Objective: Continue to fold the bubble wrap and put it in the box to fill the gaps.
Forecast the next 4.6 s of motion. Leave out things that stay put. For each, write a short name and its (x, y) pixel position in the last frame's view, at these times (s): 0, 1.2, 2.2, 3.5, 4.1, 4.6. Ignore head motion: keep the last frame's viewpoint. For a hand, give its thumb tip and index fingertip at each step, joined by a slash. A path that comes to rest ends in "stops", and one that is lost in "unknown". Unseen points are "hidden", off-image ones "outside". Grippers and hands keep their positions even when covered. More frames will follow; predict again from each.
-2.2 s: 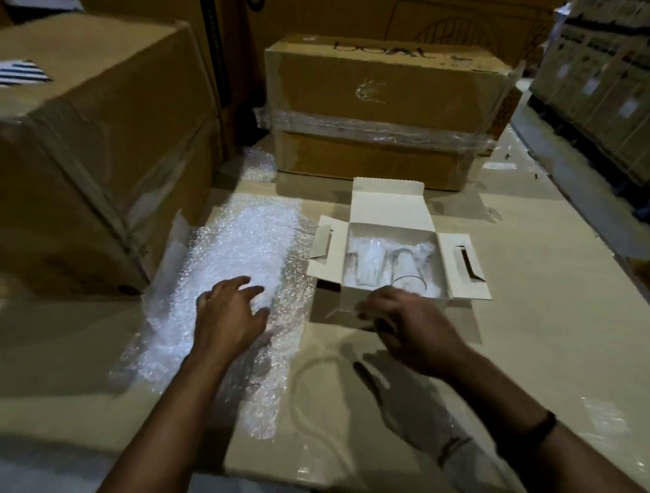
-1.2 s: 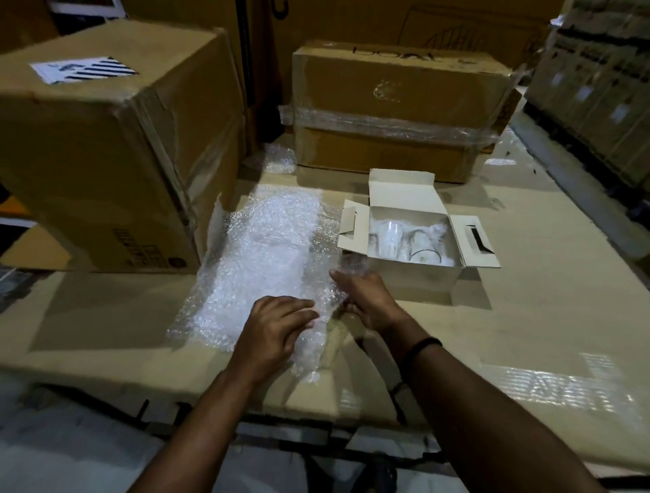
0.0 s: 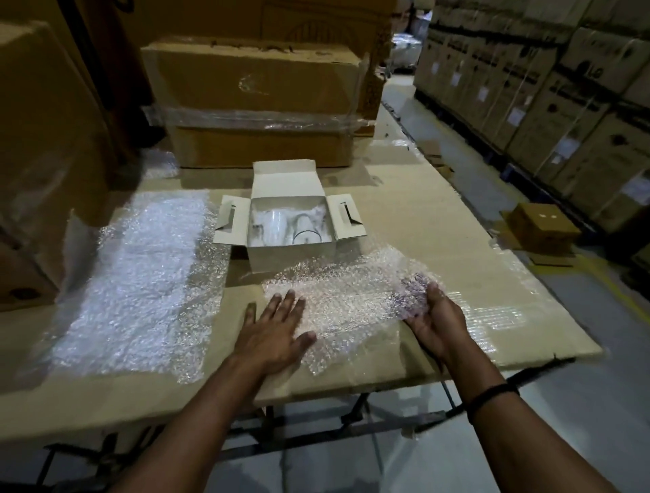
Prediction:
bubble wrap sheet: (345, 300) (308, 317) (307, 322) (305, 320) (316, 316) (318, 312)
left hand: (315, 331)/(302, 293) (272, 287)/(277, 284) (294, 316)/(288, 292) (254, 322)/(272, 315) (296, 327)/(292, 291) (277, 321)/(285, 316)
right hand: (428, 286)/(413, 280) (317, 340)/(298, 320) (339, 312)/(362, 295) (349, 334)/(351, 327) (340, 312)/(343, 285) (373, 318)/(355, 312)

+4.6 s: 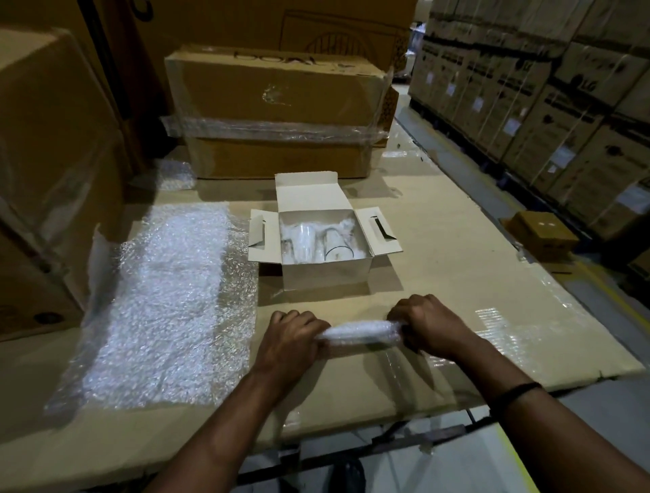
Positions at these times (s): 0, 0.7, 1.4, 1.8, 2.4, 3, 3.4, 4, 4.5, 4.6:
bubble wrap sheet: (360, 332) (354, 236) (353, 236) (355, 240) (354, 242) (351, 242) (349, 246) (350, 240) stops
left hand: (321, 343)/(326, 336) (352, 250)/(357, 244) (362, 250)/(357, 262) (366, 247)/(362, 258) (363, 261)/(354, 270) (363, 255)/(343, 254) (371, 273)/(339, 269) (341, 270)/(319, 253) (205, 315)/(186, 309) (189, 309)/(185, 311)
right hand: (417, 338)/(397, 331) (366, 218)/(350, 214) (347, 232)/(339, 215) (349, 237)/(341, 234) (354, 254)/(347, 240) (351, 244)/(345, 226) (354, 261)/(350, 242) (353, 257)/(342, 227) (262, 324)/(257, 303) (247, 331)/(241, 304)

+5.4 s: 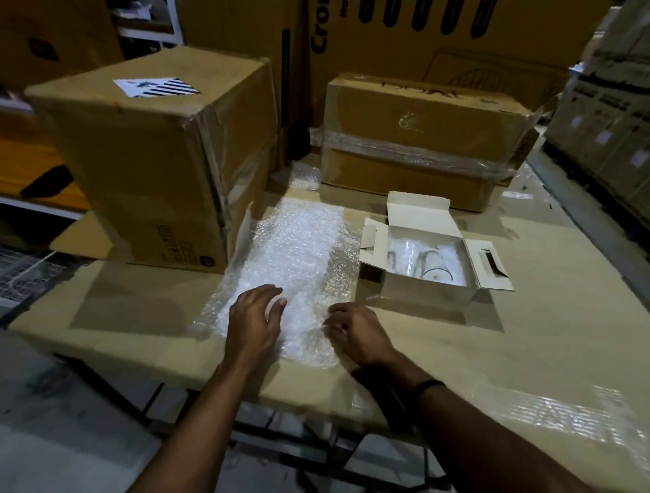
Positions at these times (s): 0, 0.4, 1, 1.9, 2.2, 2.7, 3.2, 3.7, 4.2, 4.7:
bubble wrap sheet: (317, 290) (339, 303) (422, 349) (424, 361) (446, 373) (468, 369) (470, 373) (465, 374) (463, 362) (451, 349)
left hand: (283, 298)/(282, 295) (317, 335)/(318, 349) (331, 320)/(321, 302) (320, 318)/(301, 302) (372, 359)/(391, 326) (465, 372)/(445, 337) (449, 388)/(436, 344) (433, 375)/(413, 367) (440, 363)/(405, 311) (394, 356)/(407, 344)
right hand: (326, 328)/(321, 328) (400, 289)/(393, 281) (494, 310)/(487, 325) (467, 367)/(463, 332) (467, 335)/(464, 327) (478, 336)/(483, 301) (498, 349)/(497, 331) (484, 351)/(475, 331) (472, 299)/(468, 291) (500, 347)/(491, 343)

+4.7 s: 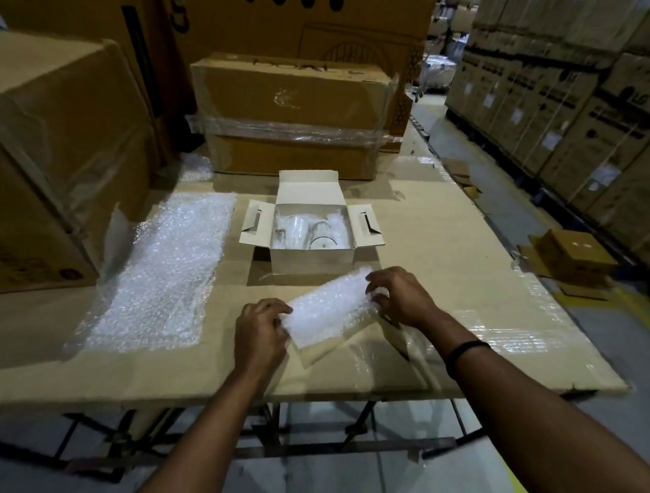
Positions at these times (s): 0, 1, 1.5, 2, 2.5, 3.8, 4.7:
bubble wrap sheet: (330, 307) (337, 310) (323, 303) (317, 288) (289, 229) (283, 225) (286, 231)
left hand: (278, 326)/(291, 312) (325, 327)/(307, 307) (281, 311)/(284, 287) (261, 313)/(273, 301) (284, 248)/(266, 246) (294, 233)/(283, 242) (311, 229)/(282, 253)
right hand: (376, 296)/(369, 294) (376, 315)/(348, 283) (358, 304)/(356, 293) (372, 281)/(359, 272) (313, 200)/(316, 201) (289, 208)/(280, 203) (298, 215)/(275, 224)

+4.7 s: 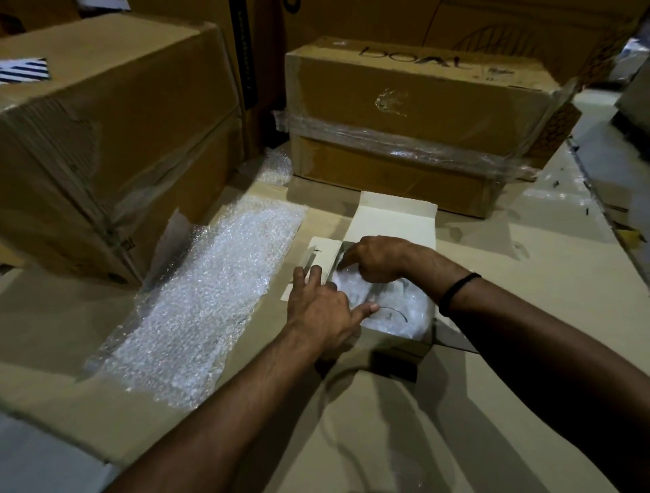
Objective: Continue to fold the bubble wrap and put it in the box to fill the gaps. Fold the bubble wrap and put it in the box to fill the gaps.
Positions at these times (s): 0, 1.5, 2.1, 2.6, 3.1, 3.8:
bubble wrap sheet: hidden hidden (209, 298) (213, 294) (215, 304) (183, 341)
left hand: (375, 300)/(332, 312) (372, 309)/(329, 320) (359, 319)/(338, 312) (208, 332)/(202, 340) (199, 297)/(205, 277) (184, 392)/(197, 387)
right hand: (366, 265)/(337, 266) (388, 266)/(372, 267) (355, 270)/(341, 272) (251, 310)/(245, 288) (235, 337)/(254, 306) (239, 296)/(248, 315)

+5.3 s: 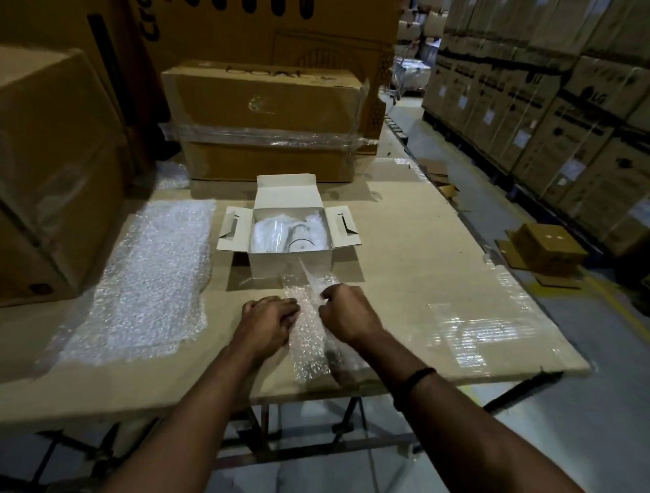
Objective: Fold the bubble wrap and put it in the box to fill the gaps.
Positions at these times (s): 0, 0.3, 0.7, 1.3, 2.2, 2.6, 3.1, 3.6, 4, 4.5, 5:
bubble wrap sheet: (317, 327) (308, 326) (312, 327) (295, 318) (302, 327) (297, 276) (288, 219) stops
left hand: (296, 314)/(301, 305) (290, 317)/(286, 290) (289, 319)/(302, 308) (290, 326)/(288, 281) (293, 321)/(301, 298) (278, 287)/(280, 278) (274, 240)/(280, 232) (285, 241)/(284, 243) (286, 238)/(286, 239) (297, 238)/(283, 260) (300, 235)/(287, 249)
right hand: (326, 308)/(323, 297) (303, 307)/(313, 327) (331, 320)/(358, 302) (331, 329)/(322, 320) (332, 341)/(333, 324) (327, 279)/(326, 271) (300, 206)/(294, 204) (302, 220)/(299, 219) (310, 215)/(285, 214) (313, 219)/(287, 221) (315, 217)/(289, 221)

